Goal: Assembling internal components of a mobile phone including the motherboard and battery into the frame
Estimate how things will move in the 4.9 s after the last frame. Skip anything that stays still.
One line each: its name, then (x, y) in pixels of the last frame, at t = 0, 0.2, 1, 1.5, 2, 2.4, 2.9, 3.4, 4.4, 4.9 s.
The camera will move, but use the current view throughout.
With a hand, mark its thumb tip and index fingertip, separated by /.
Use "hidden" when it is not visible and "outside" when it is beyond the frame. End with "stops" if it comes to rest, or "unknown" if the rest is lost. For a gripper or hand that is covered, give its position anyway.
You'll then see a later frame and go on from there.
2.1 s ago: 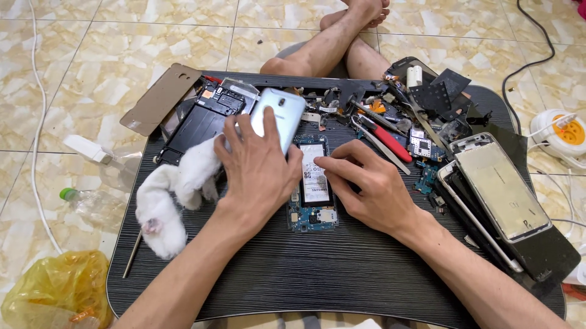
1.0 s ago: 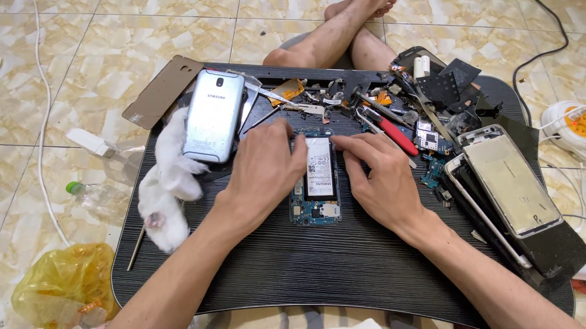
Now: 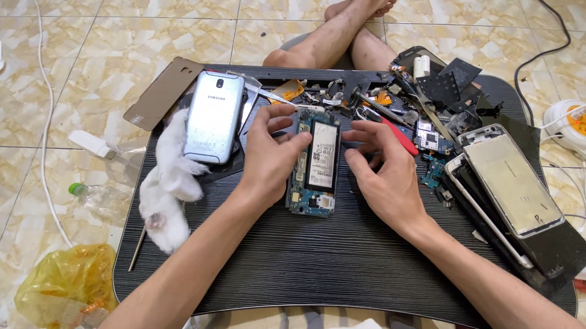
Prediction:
phone midframe with motherboard and battery: (315, 164) (317, 151) (301, 133) (304, 135) (318, 149) (310, 140) (298, 132) (339, 165) (309, 141) (318, 165)
left hand: (308, 134)/(291, 107) (305, 122)/(288, 111) (274, 94)/(314, 100) (306, 109)/(323, 103) (328, 130)/(356, 124) (320, 121)/(332, 108) (300, 120)/(314, 102) (341, 144)/(379, 136) (290, 104)/(341, 106) (303, 124)/(353, 135)
right hand: (349, 153)/(350, 125) (354, 150)/(354, 120) (370, 131)/(364, 118) (364, 138)/(354, 128) (380, 134)/(353, 127) (390, 127)/(365, 120) (349, 151)/(338, 145) (364, 134)/(369, 137) (348, 146)/(339, 136) (369, 134)/(357, 132)

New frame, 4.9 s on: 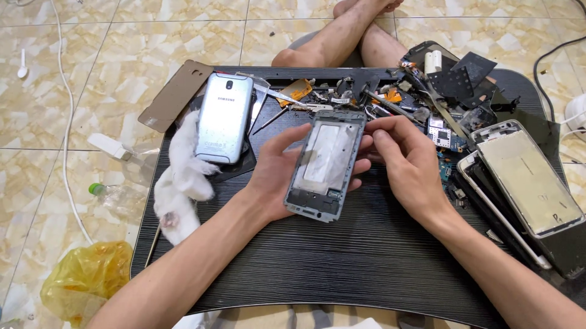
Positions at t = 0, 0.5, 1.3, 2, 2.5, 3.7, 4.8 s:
light blue Samsung back cover: (224, 118) (224, 118) (224, 118) (224, 118) (224, 118) (188, 106) (216, 117)
phone midframe with motherboard and battery: (326, 165) (328, 166) (315, 153) (321, 153) (328, 168) (325, 176) (325, 176)
black opened phone chassis: hidden hidden hidden hidden hidden (226, 118) (240, 127)
left hand: (311, 125)/(361, 134) (316, 127)/(357, 136) (289, 114)/(335, 118) (299, 114)/(332, 119) (282, 125)/(270, 89) (210, 117)/(176, 95) (334, 142)/(337, 130)
right hand: (378, 133)/(366, 131) (390, 121)/(377, 121) (347, 122)/(342, 118) (332, 122)/(339, 103) (332, 144)/(338, 123) (339, 142)/(333, 130) (346, 144)/(335, 136)

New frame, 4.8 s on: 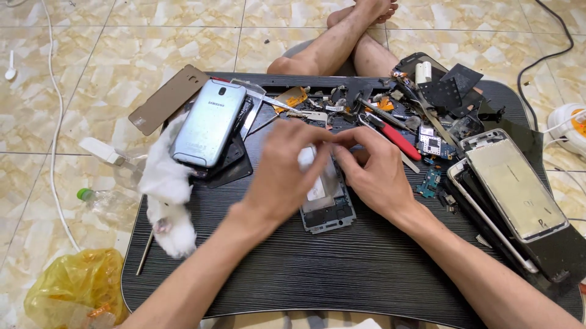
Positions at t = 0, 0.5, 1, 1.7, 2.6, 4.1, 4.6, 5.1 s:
phone midframe with motherboard and battery: (322, 183) (322, 183) (322, 183) (322, 183) (323, 166) (280, 146) stops
left hand: (329, 149)/(333, 137) (490, 206)/(484, 148) (477, 201)/(495, 156) (322, 123)/(326, 113) (313, 130)/(309, 104) (287, 110)/(329, 99) (283, 111)/(312, 101) (285, 111)/(317, 100)
right hand: (341, 150)/(330, 143) (341, 146)/(337, 143) (340, 147)/(336, 146) (350, 146)/(341, 141) (352, 144)/(352, 126) (332, 159)/(328, 120) (335, 156)/(331, 125) (331, 158)/(325, 140)

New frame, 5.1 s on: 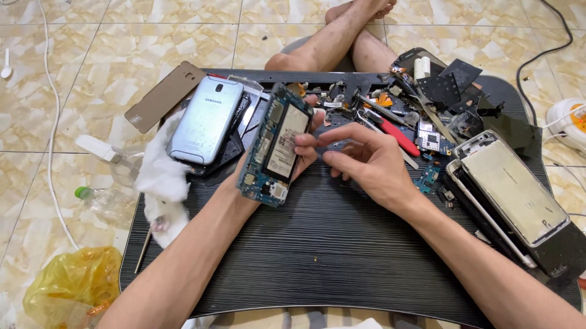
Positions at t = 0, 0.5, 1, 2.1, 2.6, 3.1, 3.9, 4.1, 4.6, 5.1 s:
phone midframe with motherboard and battery: (276, 144) (269, 138) (275, 145) (281, 151) (326, 167) (328, 180) (327, 194) stops
left hand: (280, 109)/(313, 97) (261, 102)/(293, 87) (279, 112)/(310, 102) (293, 113)/(307, 106) (304, 129)/(311, 108) (322, 134)/(319, 124) (323, 145)/(317, 140) (320, 145)/(314, 140) (295, 129)/(293, 116) (235, 124)/(216, 101)
right hand: (326, 156)/(320, 137) (341, 142)/(328, 133) (395, 93)/(369, 103) (368, 120)/(354, 126) (344, 129)/(349, 114) (346, 146)/(344, 120) (344, 138)/(337, 135) (342, 138)/(336, 136) (337, 137)/(335, 130) (336, 139)/(334, 128)

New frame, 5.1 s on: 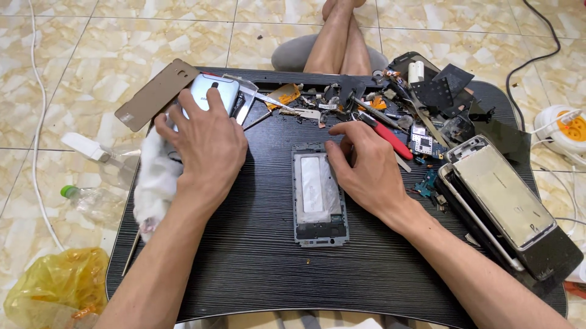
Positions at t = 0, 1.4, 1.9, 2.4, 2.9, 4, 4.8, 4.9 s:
light blue Samsung back cover: (203, 111) (245, 135) (245, 135) (245, 135) (245, 135) (271, 109) (264, 118) (273, 123)
phone midframe with motherboard and battery: (320, 194) (320, 194) (320, 194) (320, 194) (320, 194) (320, 194) (341, 179) (347, 169)
brown phone back cover: (156, 94) (162, 92) (172, 92) (184, 92) (191, 91) (187, 98) stops
left hand: (230, 124)/(211, 100) (206, 94)/(182, 87) (197, 116)/(184, 107) (209, 110)/(200, 104) (230, 102)/(216, 96) (278, 96)/(255, 68) (243, 89)/(274, 86) (250, 92)/(281, 88)
right hand: (331, 141)/(330, 130) (330, 145)/(329, 135) (330, 144)/(329, 133) (330, 144)/(328, 134) (329, 146)/(328, 134) (336, 146)/(332, 135) (345, 135)/(354, 118) (356, 127)/(365, 115)

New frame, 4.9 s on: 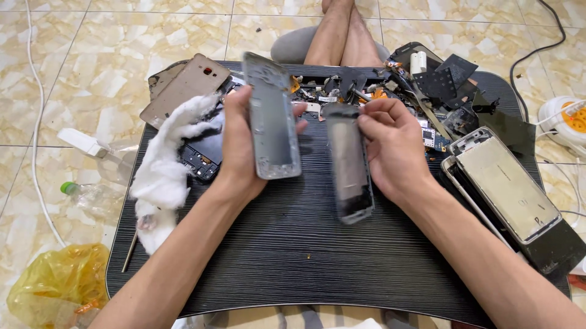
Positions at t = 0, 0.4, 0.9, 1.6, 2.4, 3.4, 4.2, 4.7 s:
light blue Samsung back cover: (272, 116) (305, 137) (312, 144) (316, 149) (310, 145) (288, 122) stops
phone midframe with motherboard and battery: (349, 164) (351, 142) (312, 132) (317, 142) (308, 136) (288, 117) stops
left hand: (248, 84)/(281, 81) (284, 108)/(315, 108) (321, 125)/(318, 112) (321, 132)/(318, 114) (303, 122)/(306, 110) (253, 103)/(301, 93) (254, 105)/(301, 94) (251, 101)/(295, 86)
right hand: (357, 121)/(367, 108) (358, 106)/(362, 90) (332, 102)/(328, 67) (346, 114)/(337, 80) (325, 113)/(331, 82) (292, 151)/(320, 123) (290, 153)/(313, 125) (291, 154)/(321, 125)

